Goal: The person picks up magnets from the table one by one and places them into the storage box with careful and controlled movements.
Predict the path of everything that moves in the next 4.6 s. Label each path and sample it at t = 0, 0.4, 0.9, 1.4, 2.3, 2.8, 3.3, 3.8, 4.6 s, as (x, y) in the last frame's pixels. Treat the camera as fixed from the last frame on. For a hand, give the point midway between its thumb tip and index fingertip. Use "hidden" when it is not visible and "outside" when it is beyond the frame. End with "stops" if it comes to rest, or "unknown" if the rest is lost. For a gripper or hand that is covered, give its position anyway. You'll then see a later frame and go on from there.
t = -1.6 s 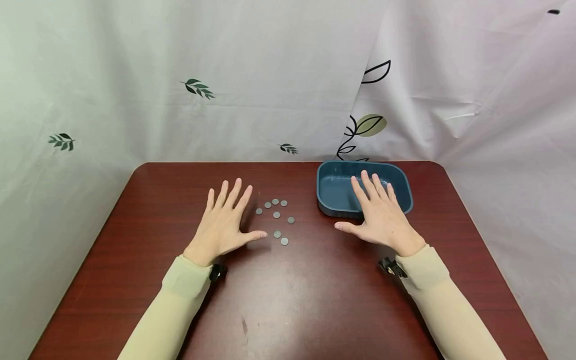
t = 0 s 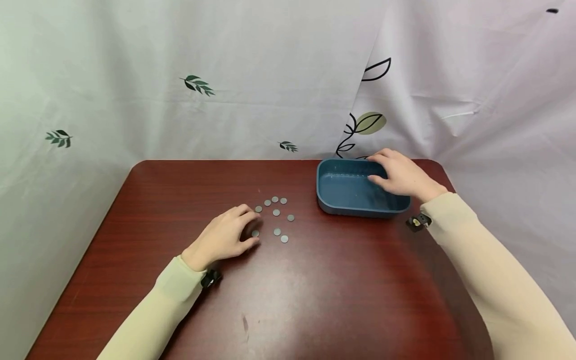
blue plastic storage box: (363, 187) (363, 187) (363, 192) (361, 202) (355, 215) (345, 227) stops
small gray disc magnet: (256, 233) (256, 233) (255, 234) (255, 232) hidden hidden (255, 228) (266, 215) (298, 221)
left hand: (253, 232) (252, 234) (253, 235) (253, 235) (251, 234) (250, 233) (249, 229) (257, 217) (284, 218)
right hand: (368, 168) (371, 167) (378, 173) (383, 184) (384, 207) (380, 229) (360, 219) (354, 204) (359, 206)

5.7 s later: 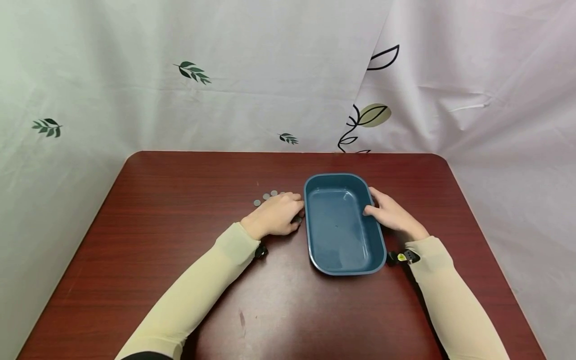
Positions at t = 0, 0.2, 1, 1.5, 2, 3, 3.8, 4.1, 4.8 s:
left hand: (294, 220) (294, 219) (287, 213) (285, 206) (301, 193) (326, 199) stops

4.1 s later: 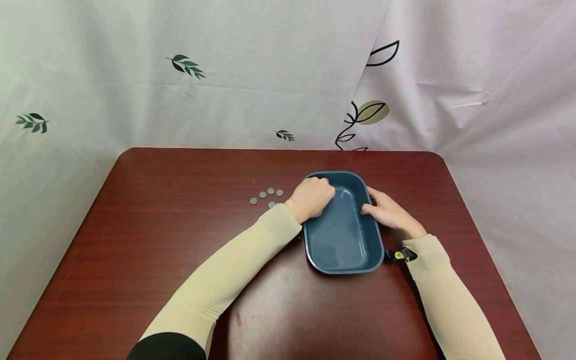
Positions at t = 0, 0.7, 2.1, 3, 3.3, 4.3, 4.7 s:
left hand: (323, 198) (324, 197) (323, 198) (286, 206) (280, 211) (271, 226) (271, 225)

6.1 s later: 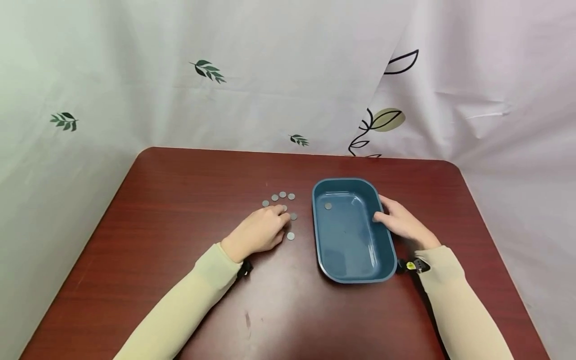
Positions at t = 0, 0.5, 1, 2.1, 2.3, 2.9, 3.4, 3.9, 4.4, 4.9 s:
left hand: (279, 229) (277, 228) (276, 227) (289, 221) (296, 221) (307, 221) (322, 222) (333, 227) (339, 230) (333, 231)

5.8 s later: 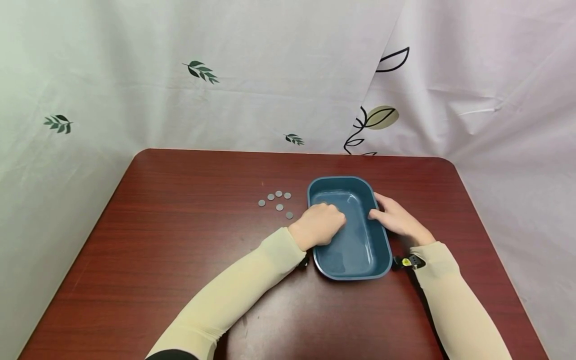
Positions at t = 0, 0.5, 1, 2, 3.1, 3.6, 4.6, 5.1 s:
left hand: (331, 231) (332, 230) (332, 230) (332, 227) (300, 218) (288, 226) (283, 235) (282, 235)

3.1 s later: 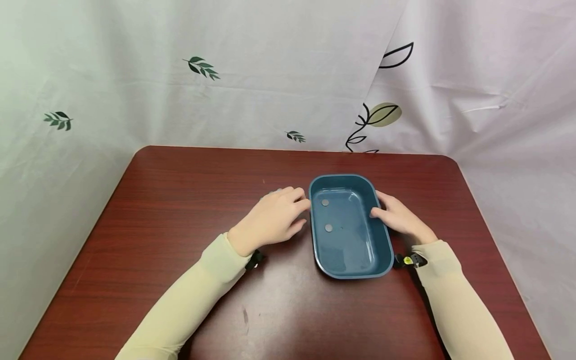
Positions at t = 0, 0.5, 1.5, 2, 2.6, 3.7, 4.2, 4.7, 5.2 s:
left hand: (301, 216) (289, 224) (284, 232) (283, 233) (285, 232) (281, 233) (282, 232) (281, 232) (285, 227)

